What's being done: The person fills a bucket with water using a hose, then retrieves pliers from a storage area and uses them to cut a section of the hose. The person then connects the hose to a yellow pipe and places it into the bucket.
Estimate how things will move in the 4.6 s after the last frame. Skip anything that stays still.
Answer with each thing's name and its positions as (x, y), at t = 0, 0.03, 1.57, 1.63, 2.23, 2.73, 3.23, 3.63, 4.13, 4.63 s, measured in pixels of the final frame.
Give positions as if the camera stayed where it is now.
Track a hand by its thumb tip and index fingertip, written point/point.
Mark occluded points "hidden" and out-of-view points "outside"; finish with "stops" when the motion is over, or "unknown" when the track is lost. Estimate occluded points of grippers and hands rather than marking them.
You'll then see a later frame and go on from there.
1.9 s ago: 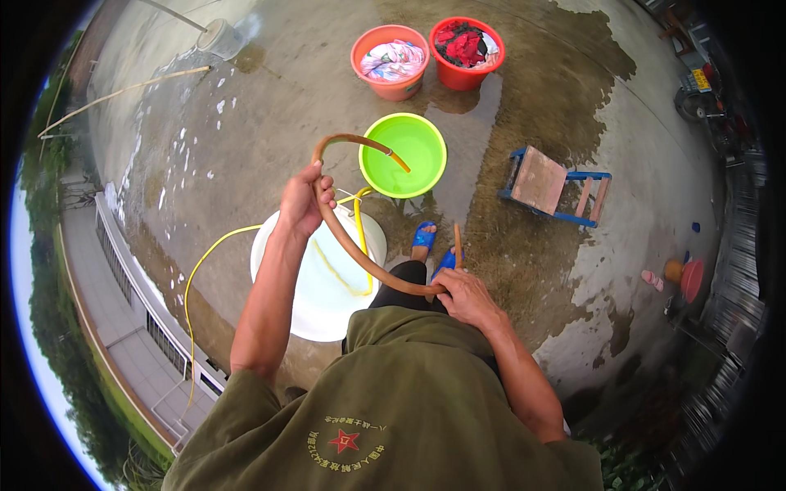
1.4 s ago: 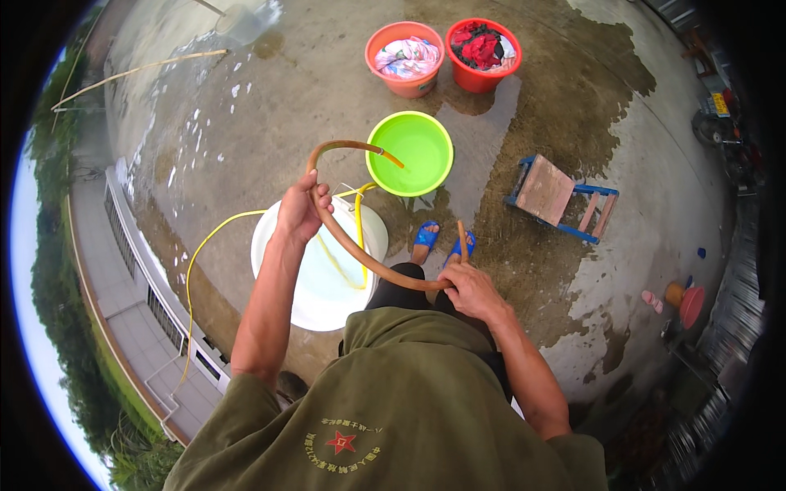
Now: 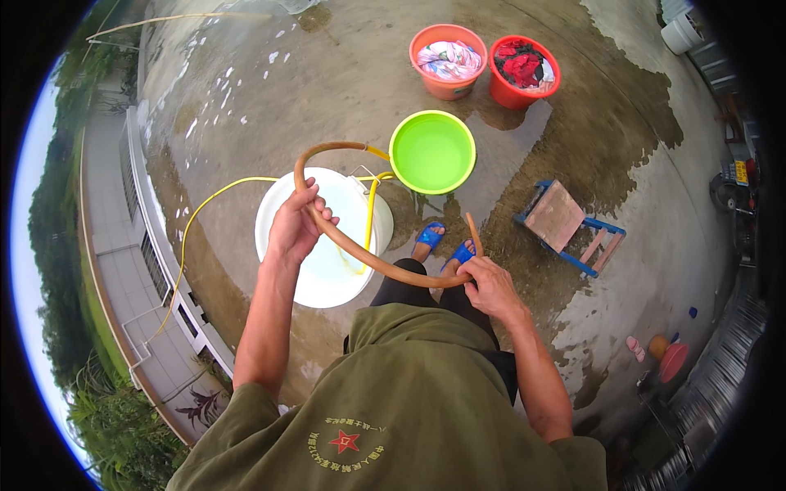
short brown hose with yellow tip: (350, 247) (348, 249) (367, 246) (380, 238) (369, 227) (300, 314) (281, 342) (271, 301) (267, 262) (318, 266)
left hand: (313, 188)/(315, 182) (310, 191)/(312, 184) (333, 182)/(347, 180) (348, 174)/(360, 176) (327, 155)/(349, 158) (236, 284)/(244, 258) (213, 343)/(204, 309) (212, 310)/(208, 299) (210, 339)/(206, 337) (261, 350)/(258, 350)
right hand: (471, 283)/(466, 275) (471, 282)/(466, 275) (488, 306)/(492, 299) (491, 307)/(496, 301) (506, 300)/(511, 294) (500, 243)/(494, 234) (503, 143)/(510, 126) (487, 103)/(496, 91) (421, 56)/(422, 60) (363, 146)/(367, 138)

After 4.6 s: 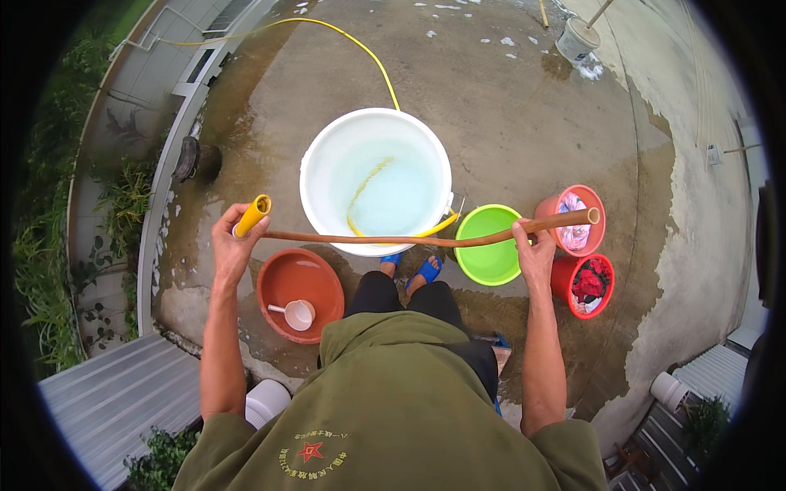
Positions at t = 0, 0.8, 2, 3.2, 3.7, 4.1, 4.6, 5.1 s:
short brown hose with yellow tip: (399, 241) (402, 243) (322, 246) (388, 217) (394, 210) (393, 209) (376, 244) (360, 246)
left hand: (266, 217)/(261, 212) (295, 219)/(296, 212) (218, 187)/(223, 182) (254, 140)/(260, 137) (272, 137)/(276, 132) (258, 138)/(263, 133) (222, 154)/(233, 153) (199, 180)/(219, 188)
right hand: (516, 226)/(520, 223) (483, 242)/(488, 237) (501, 240)/(506, 236) (552, 270)/(542, 275) (547, 273)/(536, 278) (547, 276)/(535, 280) (535, 282)/(526, 288) (515, 302)/(509, 307)

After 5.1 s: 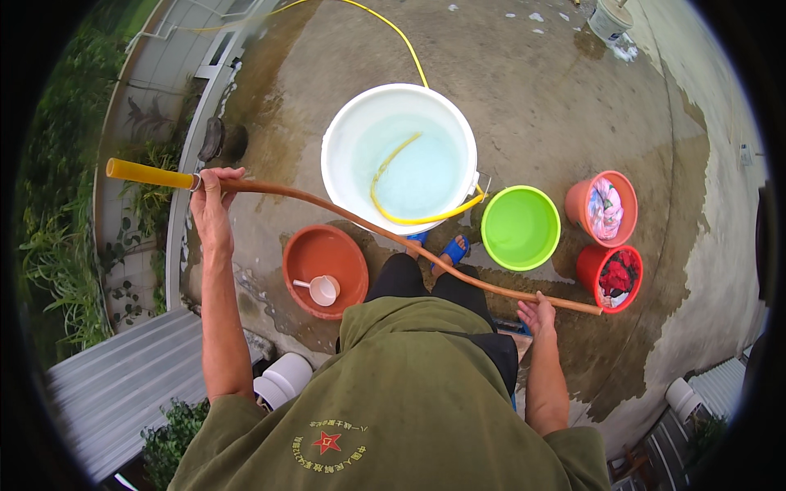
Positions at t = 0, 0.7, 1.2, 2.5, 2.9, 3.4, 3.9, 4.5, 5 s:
short brown hose with yellow tip: (375, 228) (309, 243) (260, 293) (322, 329) (343, 324) (347, 313) (349, 239) (345, 222) (368, 231)
long yellow hose: (436, 218) (436, 218) (436, 218) (425, 226) (418, 227) (414, 217) (415, 232) (419, 212) (427, 215)
left hand: (205, 170)/(227, 175) (239, 247)/(265, 237) (175, 328)/(190, 300) (233, 375)/(244, 356) (261, 374)/(268, 364) (288, 328)/(289, 322) (336, 214)/(348, 216) (364, 212)/(368, 215) (389, 221)/(392, 226)
right hand: (538, 291)/(532, 295) (507, 290)/(505, 293) (493, 283)/(492, 285) (420, 228)/(424, 224) (412, 231)/(417, 222) (402, 224)/(414, 221) (418, 239)/(429, 232) (460, 199)/(470, 188) (483, 183)/(487, 174)

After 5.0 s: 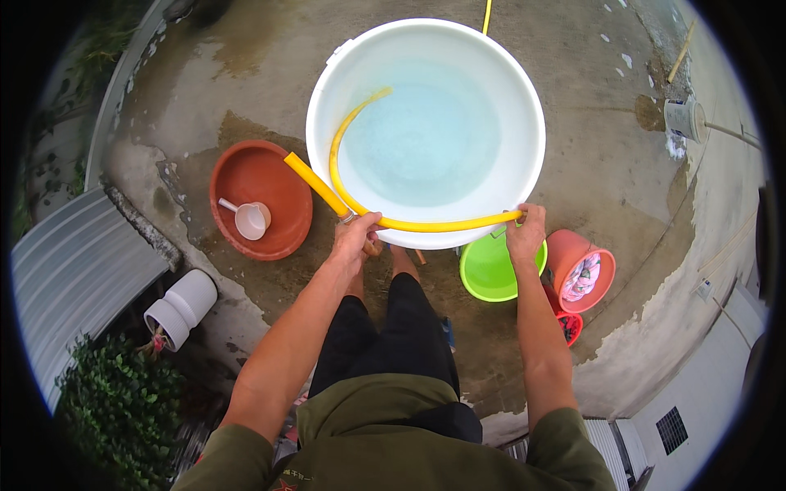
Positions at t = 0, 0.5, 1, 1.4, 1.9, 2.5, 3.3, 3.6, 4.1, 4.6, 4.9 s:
short brown hose with yellow tip: (343, 211) (359, 222) (357, 222) (337, 232) (317, 281) (307, 285) (304, 296) stops
long yellow hose: (430, 227) (440, 233) (441, 237) (441, 222) (436, 213) (433, 205) stops
left hand: (379, 214)/(377, 216) (397, 222)/(392, 229) (389, 224)/(389, 231) (365, 226)/(367, 225) (285, 262)/(289, 254) (232, 308)/(238, 298) (224, 342)/(230, 333) (227, 346)/(233, 339) (234, 347)/(239, 340) (241, 348)/(243, 344) (243, 348)/(245, 343)
right hand: (508, 215)/(519, 209) (511, 224)/(521, 211) (504, 232)/(522, 212) (497, 238)/(514, 213) (478, 244)/(484, 226) (460, 296)/(460, 294) stops

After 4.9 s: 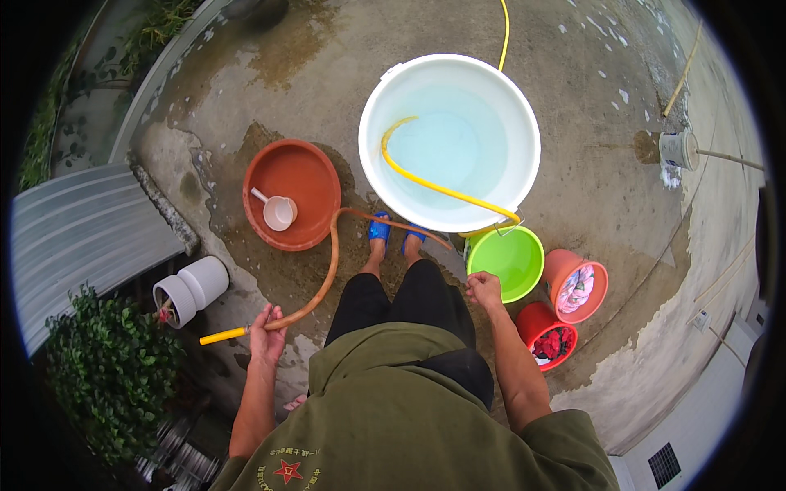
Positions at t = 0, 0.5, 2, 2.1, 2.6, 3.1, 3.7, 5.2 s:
long yellow hose: (452, 194) (452, 194) (452, 194) (452, 194) (452, 194) (452, 194) (452, 194) (453, 221)
left hand: (266, 308)/(269, 305) (268, 308)/(271, 306) (270, 307)/(273, 302) (270, 306)/(274, 302) (271, 305)/(274, 303) (272, 304)/(274, 302) (274, 309)/(277, 303) (278, 296)/(281, 292)
right hand: (469, 278)/(467, 278) (469, 278)/(467, 278) (469, 278)/(467, 278) (469, 278)/(467, 278) (469, 277)/(467, 278) (469, 277)/(468, 278) (466, 270)/(466, 271) (467, 227)/(461, 219)

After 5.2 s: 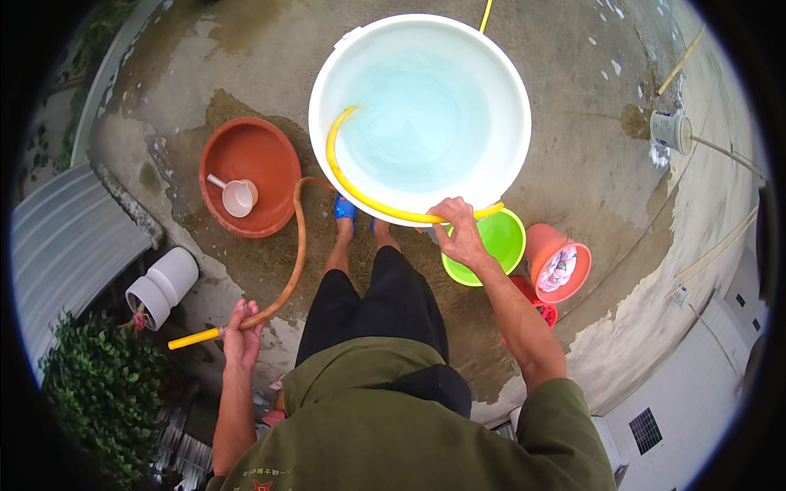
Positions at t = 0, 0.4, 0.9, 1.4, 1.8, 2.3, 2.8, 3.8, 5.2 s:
short brown hose with yellow tip: (301, 252) (300, 251) (301, 253) (302, 255) (302, 256) (298, 261) (284, 260) (322, 291) (315, 299)
long yellow hose: (424, 218) (452, 212) (430, 211) stops
left hand: (239, 307)/(243, 300) (237, 307)/(240, 298) (241, 306)/(244, 298) (243, 308)/(246, 299) (244, 311)/(246, 302) (239, 310)/(242, 302) (208, 299)/(212, 291) (261, 327)/(263, 319) (264, 336)/(266, 326)
right hand: (440, 224)/(433, 215) (480, 214)/(470, 206) (452, 224)/(445, 206) (440, 220)/(440, 198) (437, 223)/(438, 206) (445, 282)/(445, 283) (436, 314)/(435, 312) (468, 319)/(466, 319) (463, 319)/(461, 318)

